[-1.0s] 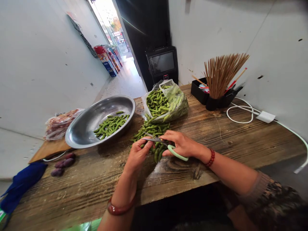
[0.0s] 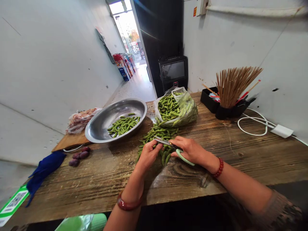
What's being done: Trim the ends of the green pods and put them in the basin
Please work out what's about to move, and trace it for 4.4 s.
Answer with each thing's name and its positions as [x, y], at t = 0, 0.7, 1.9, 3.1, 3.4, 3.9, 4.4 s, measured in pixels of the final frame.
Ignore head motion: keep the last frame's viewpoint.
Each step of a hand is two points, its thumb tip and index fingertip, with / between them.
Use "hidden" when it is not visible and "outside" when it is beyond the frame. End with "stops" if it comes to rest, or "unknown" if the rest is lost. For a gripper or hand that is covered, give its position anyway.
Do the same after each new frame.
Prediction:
scissors with pale green handles: [173, 146] [174, 143] [173, 145] [174, 142] [172, 145] [175, 141] [176, 137]
handful of green pods: [155, 146] [148, 140] [152, 145] [150, 141] [149, 142] [149, 142] [114, 115]
left hand: [163, 144]/[164, 147] [151, 139]/[149, 137] [161, 144]/[162, 143] [158, 142]/[157, 139] [159, 142]/[157, 139] [155, 139]/[154, 139] [122, 116]/[119, 110]
right hand: [173, 155]/[169, 147] [171, 154]/[169, 141] [171, 157]/[167, 142] [171, 151]/[169, 140] [170, 155]/[167, 145] [171, 149]/[170, 138] [173, 145]/[172, 135]

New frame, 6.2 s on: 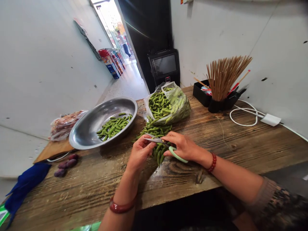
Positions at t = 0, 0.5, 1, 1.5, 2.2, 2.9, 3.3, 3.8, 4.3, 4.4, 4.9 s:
handful of green pods: [147, 142] [147, 144] [148, 145] [147, 141] [147, 142] [149, 143] [142, 142] [149, 155] [147, 144] stops
left hand: [157, 143]/[153, 140] [156, 142]/[156, 142] [157, 142]/[156, 142] [153, 140]/[150, 140] [151, 140]/[147, 140] [153, 141]/[149, 141] [146, 139]/[146, 136] [158, 157]/[156, 158] [155, 144]/[154, 142] [155, 144]/[155, 141] [157, 144]/[157, 143]
right hand: [166, 155]/[161, 141] [165, 157]/[161, 141] [165, 154]/[161, 142] [165, 151]/[163, 139] [165, 154]/[162, 138] [165, 153]/[163, 140] [166, 148]/[165, 138] [166, 147]/[165, 138] [165, 155]/[162, 140] [166, 156]/[162, 141] [165, 158]/[161, 141]

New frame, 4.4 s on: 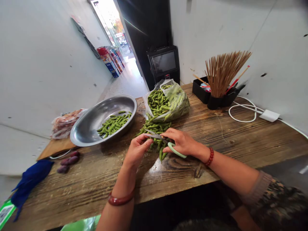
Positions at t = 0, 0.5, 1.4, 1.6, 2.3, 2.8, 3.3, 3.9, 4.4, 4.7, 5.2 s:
scissors with pale green handles: [166, 139] [165, 140] [166, 138] [165, 140] [165, 139] [168, 132] [168, 132] [165, 138] stops
handful of green pods: [146, 141] [146, 142] [143, 142] [145, 142] [147, 142] [147, 142] [152, 142] [147, 140] stops
left hand: [154, 140]/[154, 138] [156, 140]/[157, 139] [150, 137]/[146, 135] [152, 139]/[150, 137] [154, 138]/[155, 138] [156, 138]/[155, 143] [160, 142]/[159, 142] [155, 137]/[155, 136] [155, 138]/[156, 137] [155, 139]/[156, 138] [153, 137]/[152, 137]
right hand: [165, 152]/[161, 137] [164, 153]/[160, 138] [164, 150]/[161, 135] [164, 151]/[160, 136] [164, 149]/[160, 138] [165, 141]/[164, 130] [164, 142]/[163, 132] [164, 151]/[160, 136] [164, 151]/[160, 137] [165, 150]/[161, 138] [164, 148]/[162, 138]

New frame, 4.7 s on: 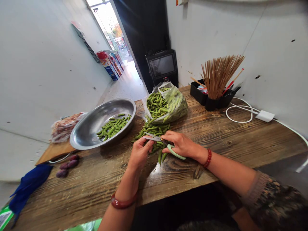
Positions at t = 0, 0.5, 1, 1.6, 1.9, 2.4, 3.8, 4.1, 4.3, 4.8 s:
left hand: [154, 141]/[155, 140] [152, 139]/[151, 139] [147, 137]/[145, 137] [150, 138]/[148, 137] [144, 136]/[142, 136] [153, 142]/[150, 143] [155, 142]/[154, 141] [155, 142]/[155, 141] [155, 142]/[155, 140] [148, 138]/[145, 137]

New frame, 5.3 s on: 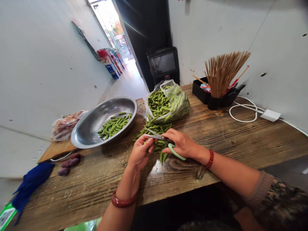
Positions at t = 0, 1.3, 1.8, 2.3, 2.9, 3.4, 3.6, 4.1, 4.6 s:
handful of green pods: [147, 146] [151, 148] [144, 142] [144, 143] [144, 143] [144, 146] [144, 147] [146, 146] [137, 147]
left hand: [154, 139]/[153, 140] [157, 149]/[158, 149] [154, 140]/[153, 137] [155, 140]/[155, 138] [154, 140]/[153, 139] [152, 139]/[148, 137] [152, 139]/[148, 138] [154, 140]/[151, 139] [141, 135]/[140, 138]
right hand: [164, 153]/[161, 138] [165, 147]/[163, 136] [165, 152]/[162, 138] [164, 154]/[161, 138] [165, 150]/[162, 139] [165, 152]/[161, 137] [164, 152]/[162, 137] [164, 151]/[162, 139] [165, 147]/[163, 136]

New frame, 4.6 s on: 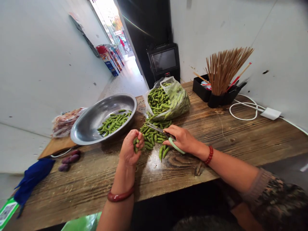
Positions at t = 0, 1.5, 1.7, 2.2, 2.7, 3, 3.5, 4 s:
handful of green pods: [136, 144] [144, 138] [144, 140] [144, 140] [144, 139] [141, 144] [143, 145] [143, 146]
left hand: [140, 132]/[140, 135] [154, 136]/[154, 135] [155, 137]/[155, 136] [155, 138]/[155, 136] [154, 137]/[153, 136] [146, 132]/[144, 133] [149, 134]/[146, 135] [149, 134]/[146, 136]
right hand: [164, 144]/[162, 133] [165, 149]/[161, 135] [164, 150]/[161, 136] [163, 150]/[161, 138] [164, 148]/[161, 138] [164, 145]/[163, 133] [163, 149]/[161, 135] [163, 149]/[161, 137]

